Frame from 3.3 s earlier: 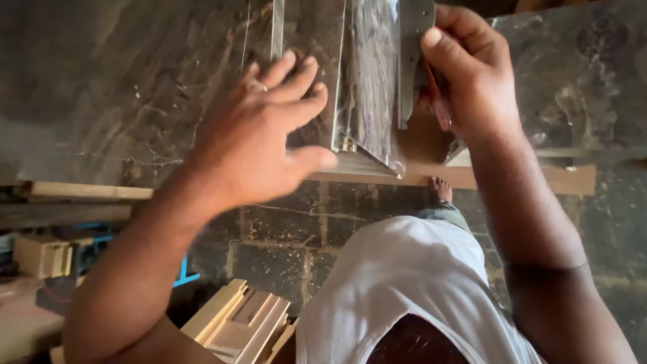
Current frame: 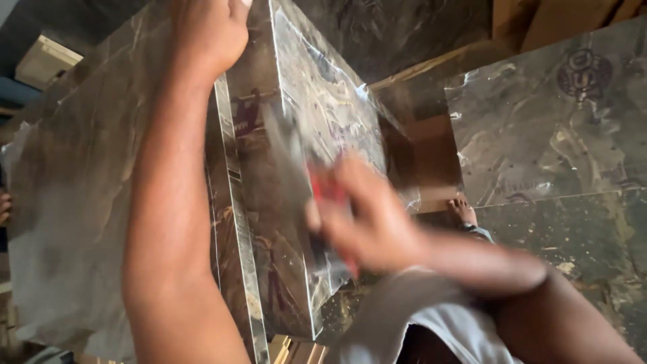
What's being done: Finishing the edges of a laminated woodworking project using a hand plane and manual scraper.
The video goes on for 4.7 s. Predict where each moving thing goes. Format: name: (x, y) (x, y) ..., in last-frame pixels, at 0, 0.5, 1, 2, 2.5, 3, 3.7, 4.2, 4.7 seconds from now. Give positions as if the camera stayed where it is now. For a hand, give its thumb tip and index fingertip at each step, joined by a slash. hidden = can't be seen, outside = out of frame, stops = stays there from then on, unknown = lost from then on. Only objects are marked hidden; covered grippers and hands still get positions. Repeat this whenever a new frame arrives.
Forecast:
metal hand plane with red and black grip: (308, 187) (295, 13) (288, 7) (389, 85) (385, 124) (311, 187) (307, 139) (315, 90) (340, 110)
right hand: (308, 206)/(313, 180) outside/(291, 7) outside (391, 79)/(386, 61) (391, 132)/(385, 106) (311, 198)/(314, 164) (302, 118)/(309, 125) (316, 82)/(316, 88) (341, 81)/(344, 91)

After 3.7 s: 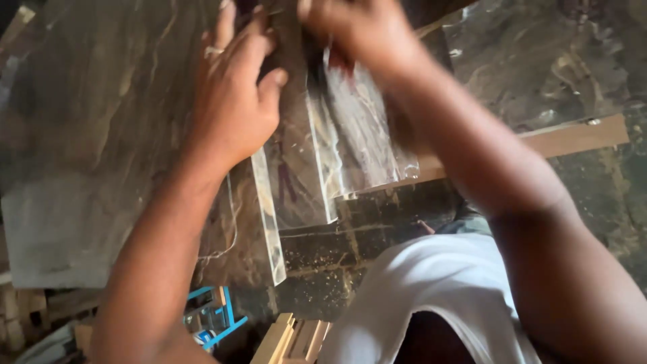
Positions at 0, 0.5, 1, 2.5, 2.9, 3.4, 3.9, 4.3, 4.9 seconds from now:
metal hand plane with red and black grip: (315, 35) (317, 10) (347, 12) (323, 61) (355, 38) (379, 44) (359, 23) (346, 3) outside
left hand: (279, 77)/(273, 43) (282, 68)/(274, 40) (314, 145)/(284, 88) (288, 157)/(280, 93) (326, 163)/(290, 115) (296, 102)/(284, 100) outside outside outside
right hand: (310, 5)/(316, 22) outside/(318, 9) outside (314, 41)/(320, 54) (360, 22)/(358, 21) (383, 50)/(375, 26) (368, 30)/(362, 12) (355, 11)/outside outside

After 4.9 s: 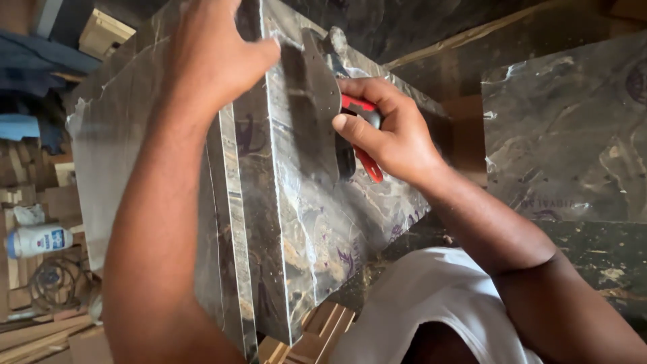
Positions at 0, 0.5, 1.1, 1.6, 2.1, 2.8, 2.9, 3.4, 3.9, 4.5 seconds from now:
metal hand plane with red and black grip: (334, 106) (332, 92) (277, 24) outside (381, 42) (407, 59) (411, 60) (425, 85) (365, 125) (302, 128)
left hand: (267, 45)/outside outside (247, 19)/(242, 9) (243, 12)/outside (266, 27)/(249, 8) (265, 50)/(239, 36) (261, 49)/(242, 44) (259, 65)/(247, 64) (258, 42)/(239, 46) (243, 73)/(240, 47)
right hand: (339, 126)/(338, 93) (337, 108)/(336, 74) (274, 19)/(280, 24) outside (383, 52)/(381, 27) (411, 72)/(411, 44) (415, 75)/(416, 46) (430, 102)/(428, 70) (372, 137)/(369, 107) (313, 148)/(308, 110)

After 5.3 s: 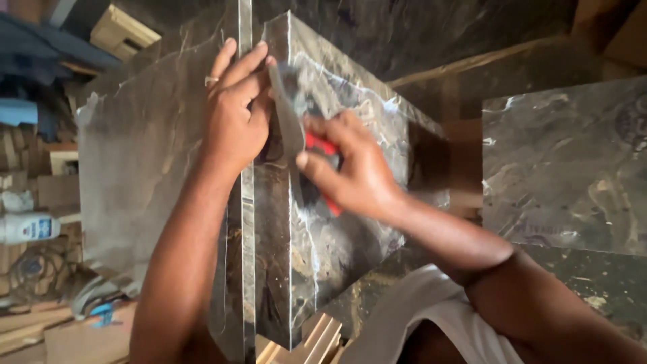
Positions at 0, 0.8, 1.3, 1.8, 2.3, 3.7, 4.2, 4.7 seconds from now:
metal hand plane with red and black grip: (296, 136) (398, 67) (427, 94) (437, 138) outside hidden hidden (112, 308)
left hand: (271, 89)/(275, 62) (290, 62)/(272, 66) (297, 123)/(274, 91) (290, 228)/(276, 192) unknown
right hand: (298, 153)/(308, 123) (400, 81)/(405, 53) (429, 102)/(430, 73) (450, 147)/(448, 113) (610, 245)/(606, 211) unknown

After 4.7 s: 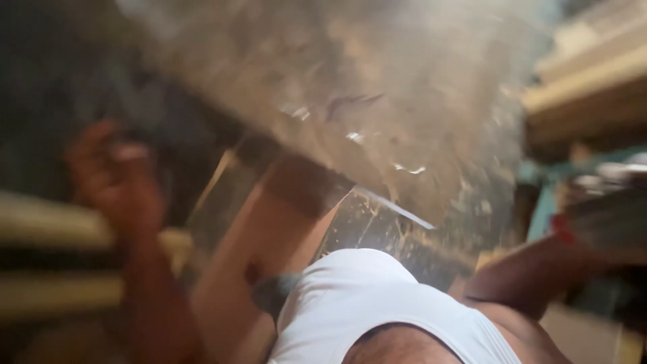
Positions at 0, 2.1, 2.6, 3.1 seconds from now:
metal hand plane with red and black grip: (605, 207) hidden hidden outside

